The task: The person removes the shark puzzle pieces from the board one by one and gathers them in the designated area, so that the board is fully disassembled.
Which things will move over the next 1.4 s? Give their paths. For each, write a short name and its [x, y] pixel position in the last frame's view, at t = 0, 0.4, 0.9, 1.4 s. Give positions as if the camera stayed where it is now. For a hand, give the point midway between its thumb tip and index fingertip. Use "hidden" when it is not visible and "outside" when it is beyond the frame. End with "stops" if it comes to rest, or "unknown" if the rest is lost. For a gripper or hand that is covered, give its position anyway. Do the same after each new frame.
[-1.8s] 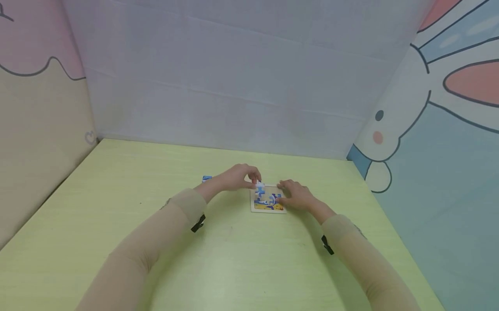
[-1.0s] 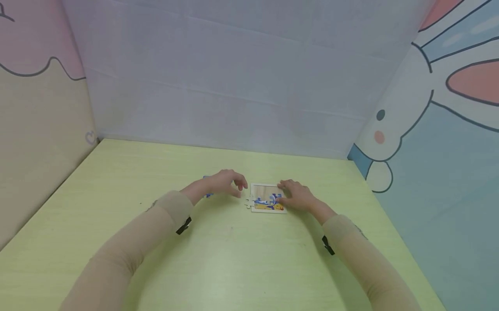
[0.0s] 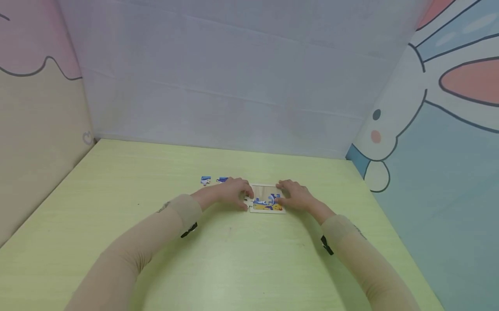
light blue corner puzzle piece: [248, 203] [248, 198] [248, 195] [239, 191]
left hand: [249, 204] [251, 202] [247, 192] [240, 186]

